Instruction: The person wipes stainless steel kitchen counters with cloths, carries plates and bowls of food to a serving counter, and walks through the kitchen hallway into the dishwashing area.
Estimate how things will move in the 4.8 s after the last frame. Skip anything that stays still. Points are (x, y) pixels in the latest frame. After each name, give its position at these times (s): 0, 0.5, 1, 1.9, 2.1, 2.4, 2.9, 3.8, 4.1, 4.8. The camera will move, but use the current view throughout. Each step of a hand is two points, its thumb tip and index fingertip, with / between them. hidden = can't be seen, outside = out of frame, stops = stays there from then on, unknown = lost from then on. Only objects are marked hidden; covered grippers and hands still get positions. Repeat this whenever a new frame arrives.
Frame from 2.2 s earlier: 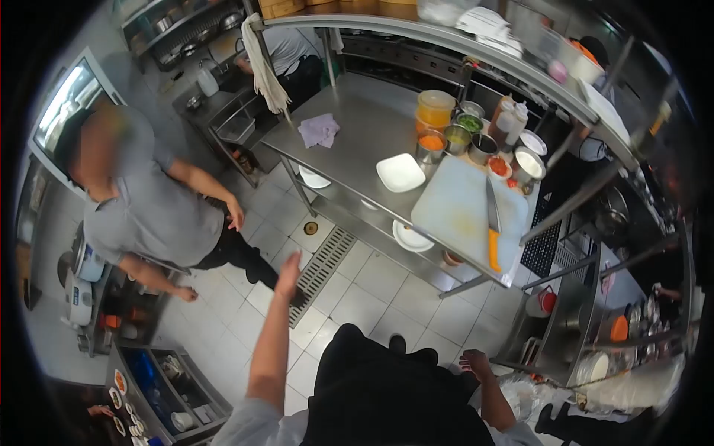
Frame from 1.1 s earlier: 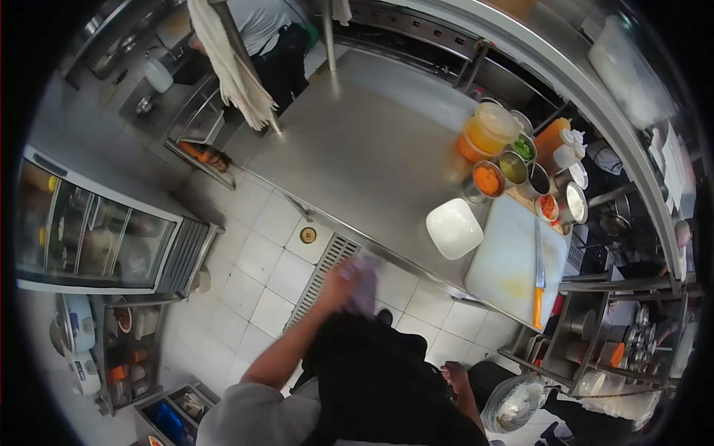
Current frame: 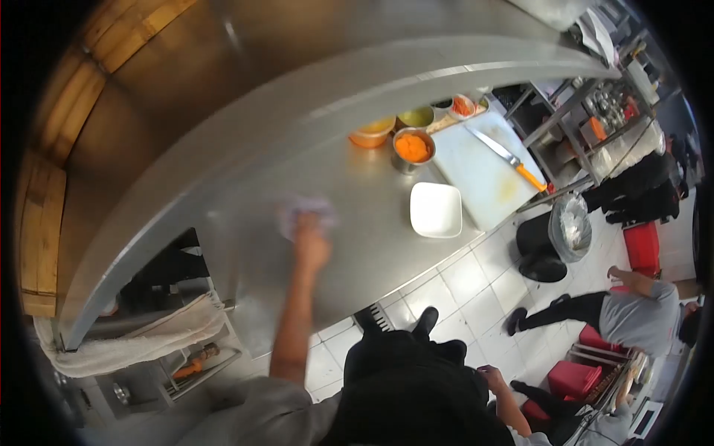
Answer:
purple cloth: (307, 217) (319, 251) (326, 240) (326, 240) (326, 240) (326, 240) (326, 240) hidden hidden hidden
left hand: (318, 229)/(315, 216) (338, 255)/(331, 236) (508, 333)/(507, 319) (507, 294)/(495, 291) (519, 285)/(508, 284) (532, 284)/(521, 286) (521, 293)/(512, 294) (586, 261)/(582, 263) (580, 256)/(578, 257) (586, 236)/(584, 240)
right hand: (478, 368)/(478, 366) (479, 355)/(477, 354) (476, 392)/(477, 389) (536, 358)/(532, 358) (530, 357)/(527, 357) (533, 359)/(532, 357) (580, 324)/(576, 323) (586, 336)/(584, 336) (601, 309)/(598, 306) (622, 227)/(619, 228)

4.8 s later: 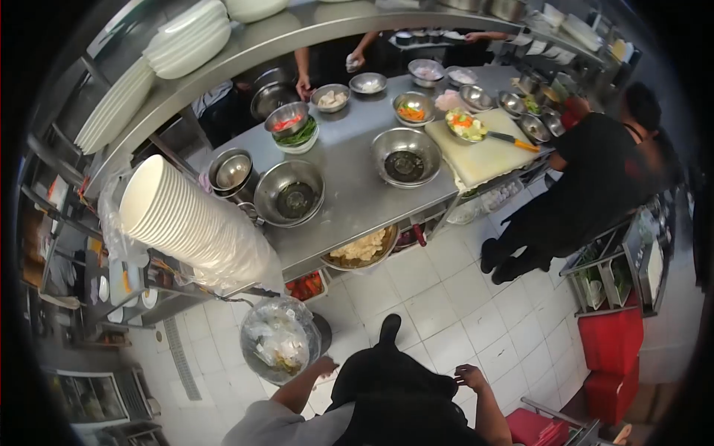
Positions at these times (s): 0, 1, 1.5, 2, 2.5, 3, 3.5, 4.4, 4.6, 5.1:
left hand: (338, 364)/(332, 368) (382, 314)/(378, 318) (378, 322)/(376, 313) (434, 287)/(426, 294) (506, 325)/(498, 324) (459, 322)/(449, 326) (444, 296)/(434, 300) (509, 306)/(501, 304) (534, 313)/(529, 309) (559, 318)/(555, 317)
right hand: (459, 368)/(457, 367) (480, 274)/(479, 276) (483, 271)/(482, 272) (501, 350)/(498, 351) (523, 395)/(523, 393) (547, 360)/(544, 361) (525, 348)/(525, 344) (492, 405)/(493, 404) (538, 389)/(534, 389) (569, 382)/(566, 382)

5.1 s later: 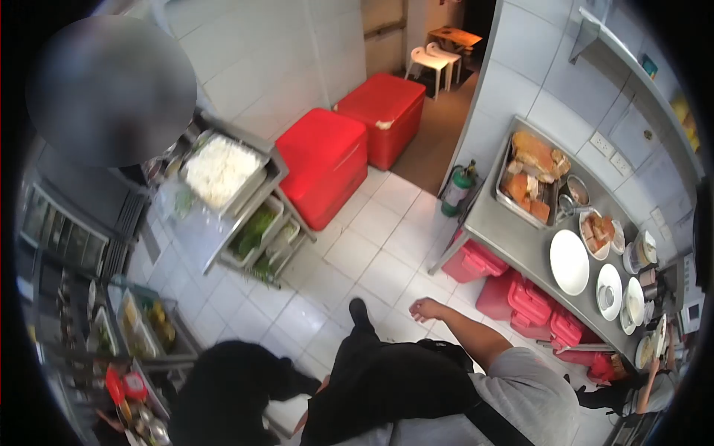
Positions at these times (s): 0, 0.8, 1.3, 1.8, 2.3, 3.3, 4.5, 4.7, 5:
clear plastic strip curtain: hidden hidden hidden hidden hidden (605, 129) (634, 151) stops
left hand: (337, 372)/(338, 374) (340, 192)/(341, 194) (358, 156)/(355, 160) (415, 101)/(413, 101) (476, 110)/(476, 113) (520, 115)/(517, 117) (634, 160)/(640, 163) (638, 157)/(640, 159) (638, 147)/(639, 150)
right hand: (410, 308)/(409, 309) (476, 96)/(477, 94) (512, 22)/(523, 18) (523, 42)/(531, 45) (486, 20)/(488, 26) (496, 26)/(491, 16) (639, 131)/(646, 141) (651, 145)/(661, 156) (666, 168)/(675, 173)

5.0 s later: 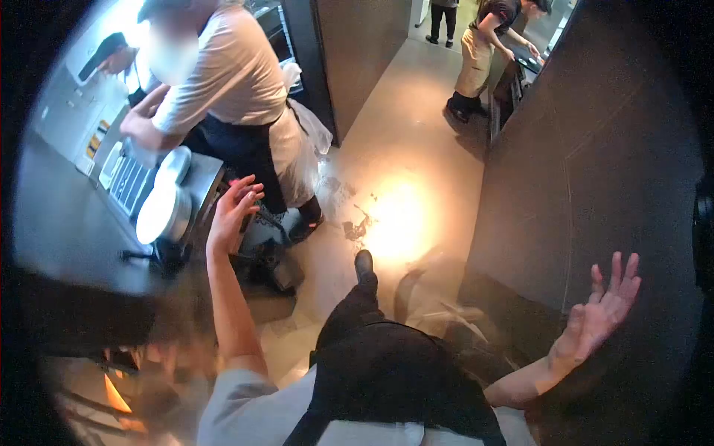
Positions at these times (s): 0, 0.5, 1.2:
left hand: (258, 182)/(260, 169) (343, 90)/(331, 85) (304, 113)/(298, 119)
right hand: (585, 283)/(634, 253) (494, 117)/(496, 111) (371, 49)/(370, 47)

